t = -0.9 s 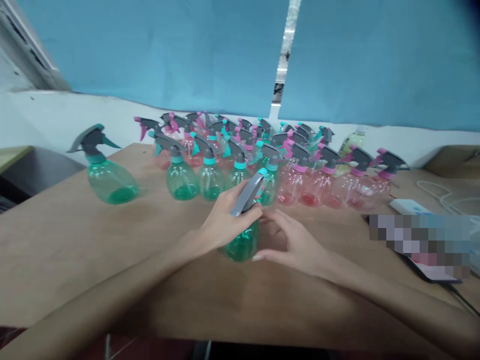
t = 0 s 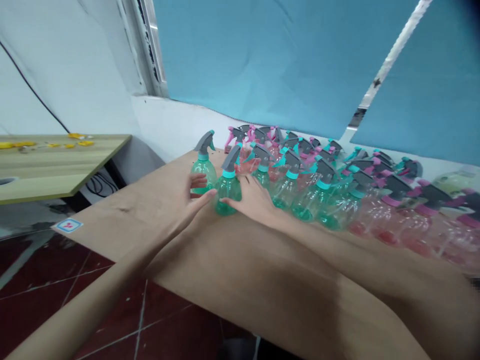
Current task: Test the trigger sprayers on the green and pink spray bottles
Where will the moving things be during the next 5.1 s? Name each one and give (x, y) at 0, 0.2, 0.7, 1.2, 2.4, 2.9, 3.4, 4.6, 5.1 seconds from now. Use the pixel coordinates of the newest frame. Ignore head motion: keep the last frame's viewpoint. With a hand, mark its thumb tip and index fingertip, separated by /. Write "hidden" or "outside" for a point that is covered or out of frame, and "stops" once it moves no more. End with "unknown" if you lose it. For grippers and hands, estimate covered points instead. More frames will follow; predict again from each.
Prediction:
green spray bottle with grey and teal trigger: (228, 186) (228, 182) (228, 178) (230, 169) stops
green spray bottle with grey and teal trigger: (262, 176) (262, 176) (262, 176) (258, 179) (341, 251) (359, 251) hidden (359, 249) (360, 248)
left hand: (216, 189)/(207, 176) (210, 191)/(205, 183) (209, 187)/(211, 190) (228, 194)/(227, 194) (371, 235)/(364, 217) (410, 235)/(416, 217) unknown
right hand: (223, 199)/(233, 175) (224, 192)/(236, 171) (224, 187)/(239, 164) (258, 151)/(264, 146) (365, 204)/(370, 203) (476, 214)/(462, 231) (376, 268)/(361, 248) (383, 266)/(366, 247) outside

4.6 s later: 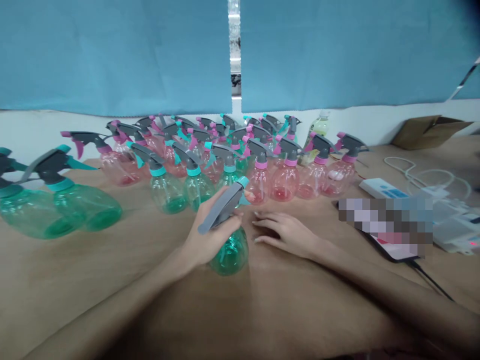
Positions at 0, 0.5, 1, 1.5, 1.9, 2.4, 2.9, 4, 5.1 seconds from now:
left hand: (241, 216)/(240, 209) (244, 213)/(245, 199) (243, 215)/(246, 196) (243, 213)/(247, 195) (244, 211)/(249, 193) (243, 214)/(244, 201) unknown
right hand: (261, 241)/(254, 225) (357, 225)/(381, 211) unknown

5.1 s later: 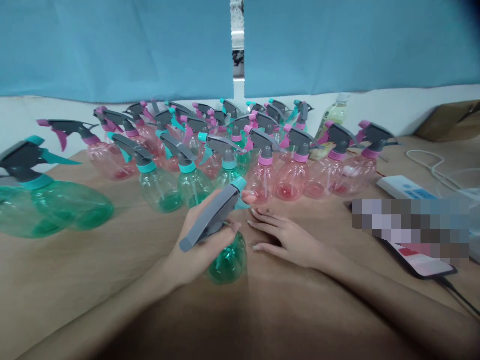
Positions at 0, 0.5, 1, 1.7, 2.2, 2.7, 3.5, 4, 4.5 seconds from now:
left hand: (244, 223)/(242, 212) (238, 221)/(241, 206) (242, 223)/(251, 199) (240, 226)/(249, 197) unknown

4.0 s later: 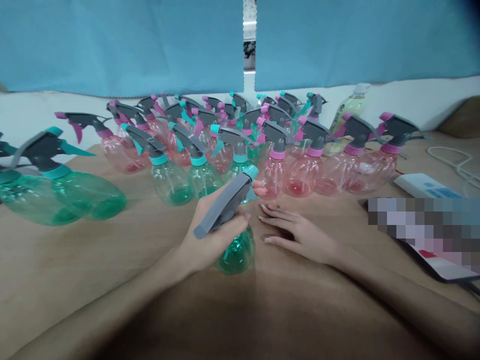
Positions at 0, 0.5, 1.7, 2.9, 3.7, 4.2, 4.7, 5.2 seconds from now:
left hand: (250, 213)/(263, 187) (246, 213)/(257, 190) (243, 213)/(252, 200) (262, 211)/(263, 185) (255, 214)/(259, 189) (249, 216)/(254, 206) (249, 213)/(260, 193) (263, 219)/(265, 187)

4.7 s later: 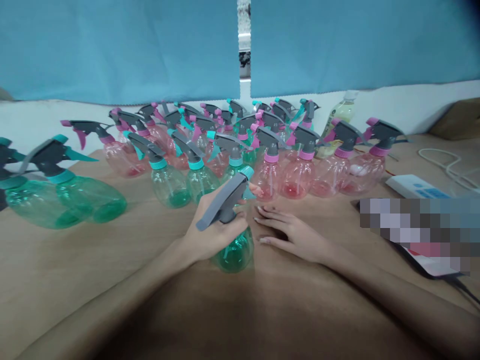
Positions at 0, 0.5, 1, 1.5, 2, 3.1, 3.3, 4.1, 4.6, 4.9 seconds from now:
green spray bottle with grey and teal trigger: (232, 236) (232, 239) (223, 244) (138, 247) (113, 214) (127, 197) (123, 191) stops
green spray bottle with grey and teal trigger: (167, 179) (167, 179) (167, 179) (167, 179) (167, 179) (165, 190) (164, 191) (188, 257) (238, 266) (229, 245)
left hand: (243, 214)/(253, 195) (256, 220)/(258, 189) (245, 248)/(241, 192) (130, 271)/(122, 239) (110, 223)/(95, 202) (127, 204)/(105, 184) (120, 211)/(91, 187) (172, 271)/(154, 213) (255, 232)/(262, 208) (237, 213)/(249, 195)
right hand: (264, 243)/(254, 218) (265, 252)/(255, 223) (227, 279)/(227, 228) (134, 285)/(147, 234) (139, 196)/(163, 171) (147, 199)/(171, 179) (145, 200)/(169, 175) (172, 266)/(190, 231) (221, 298)/(242, 245) (260, 266)/(254, 229)

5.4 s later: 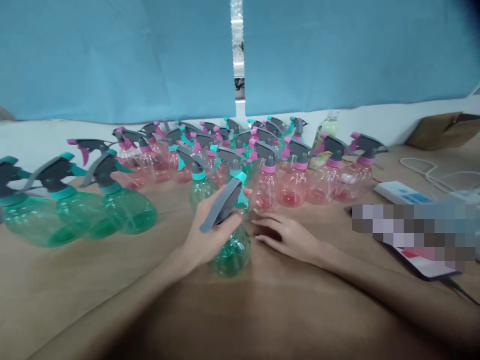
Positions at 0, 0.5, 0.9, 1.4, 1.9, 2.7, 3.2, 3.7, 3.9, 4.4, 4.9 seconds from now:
left hand: (238, 212)/(248, 195) (241, 213)/(250, 193) (240, 215)/(251, 198) (237, 216)/(244, 213) (237, 216)/(240, 213) (239, 216)/(237, 214) (239, 215)/(236, 215) (238, 218)/(247, 201) (236, 218)/(244, 208) (234, 217)/(239, 213) (237, 218)/(235, 217)

